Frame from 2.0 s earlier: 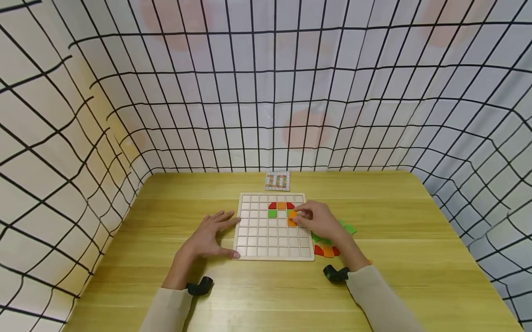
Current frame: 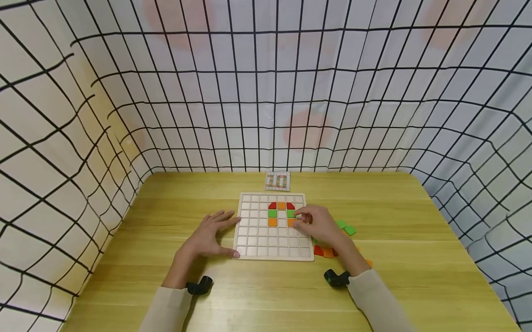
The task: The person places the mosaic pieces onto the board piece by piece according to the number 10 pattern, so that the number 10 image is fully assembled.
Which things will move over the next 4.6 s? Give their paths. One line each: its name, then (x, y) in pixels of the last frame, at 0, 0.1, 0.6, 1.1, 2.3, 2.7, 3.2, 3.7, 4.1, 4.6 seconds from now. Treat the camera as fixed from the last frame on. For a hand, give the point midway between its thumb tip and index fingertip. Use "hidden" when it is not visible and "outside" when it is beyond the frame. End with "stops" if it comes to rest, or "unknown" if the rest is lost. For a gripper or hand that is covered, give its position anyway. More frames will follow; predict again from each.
green square tile: (350, 230) (350, 230) (350, 230) (350, 230) (350, 229) (350, 226) (333, 223) (319, 223) (306, 226) (296, 230)
right hand: (297, 219) (303, 219) (331, 221) (353, 225) (354, 229) (353, 227) (336, 225) (321, 226) (309, 228) (299, 231)

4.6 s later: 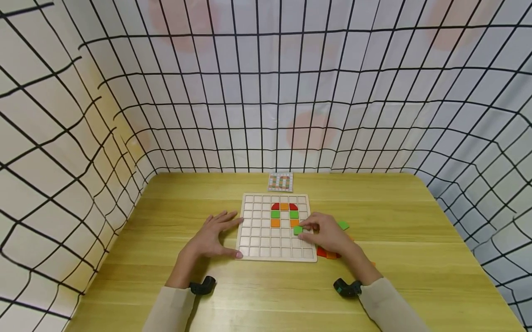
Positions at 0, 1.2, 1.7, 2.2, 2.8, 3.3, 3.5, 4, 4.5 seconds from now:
green square tile: (343, 225) (343, 225) (343, 225) (343, 225) (346, 225) (344, 223) (338, 221) (320, 219) (294, 222)
right hand: (302, 232) (313, 226) (334, 225) (348, 224) (350, 225) (349, 225) (343, 223) (323, 221) (298, 224)

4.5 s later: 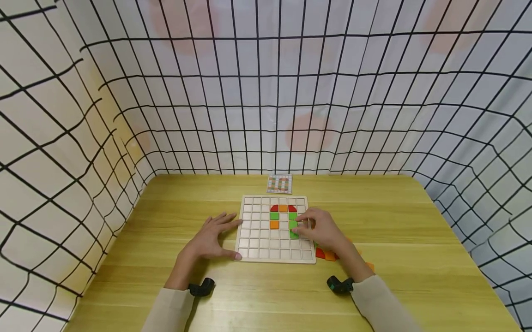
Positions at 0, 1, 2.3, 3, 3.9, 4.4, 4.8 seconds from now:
green square tile: (293, 224) (275, 233) stops
red quarter-circle tile: (339, 254) (339, 254) hidden hidden (339, 252) (329, 243) (316, 240)
right hand: (297, 226) (278, 234) (299, 232) (329, 243) (339, 253) (330, 245) (317, 242)

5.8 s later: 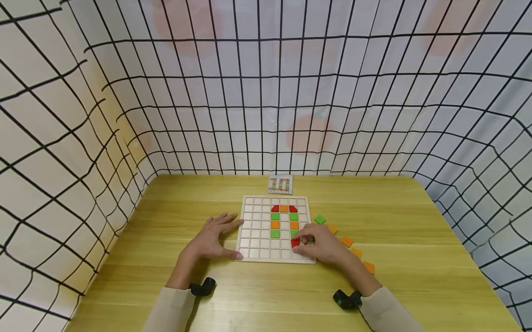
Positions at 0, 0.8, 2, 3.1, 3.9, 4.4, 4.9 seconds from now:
orange square tile: (330, 256) (330, 256) (330, 256) (330, 254) (315, 245) (298, 242) (286, 243)
right hand: (297, 244) (297, 244) (322, 244) (333, 255) (317, 247) (301, 244) (289, 244)

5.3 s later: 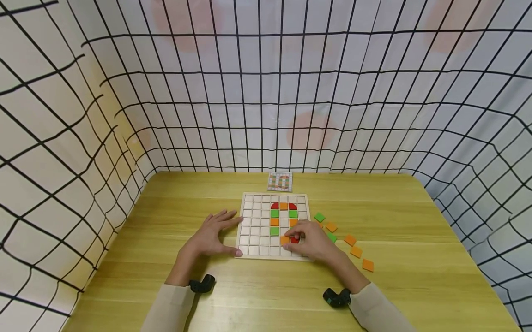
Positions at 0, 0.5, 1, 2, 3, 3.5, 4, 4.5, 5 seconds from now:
red quarter-circle tile: (320, 252) (320, 252) (320, 252) (324, 252) (323, 257) (322, 260) (323, 262) (322, 255) (313, 242)
right hand: (288, 241) (299, 237) (315, 242) (328, 249) (325, 257) (327, 260) (324, 263) (325, 257) (317, 247)

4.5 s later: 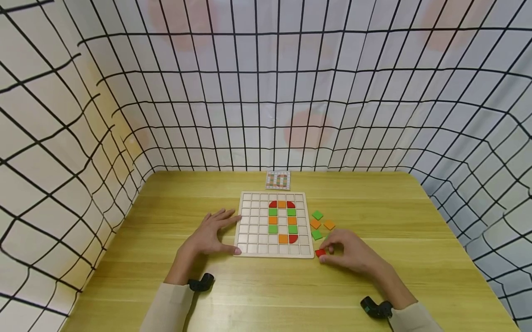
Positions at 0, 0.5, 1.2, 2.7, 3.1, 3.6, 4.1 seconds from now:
red quarter-circle tile: (320, 252) (311, 239) (283, 235) (274, 238) stops
right hand: (323, 255) (315, 244) (285, 238) (283, 235) (297, 230) (317, 231) (330, 231)

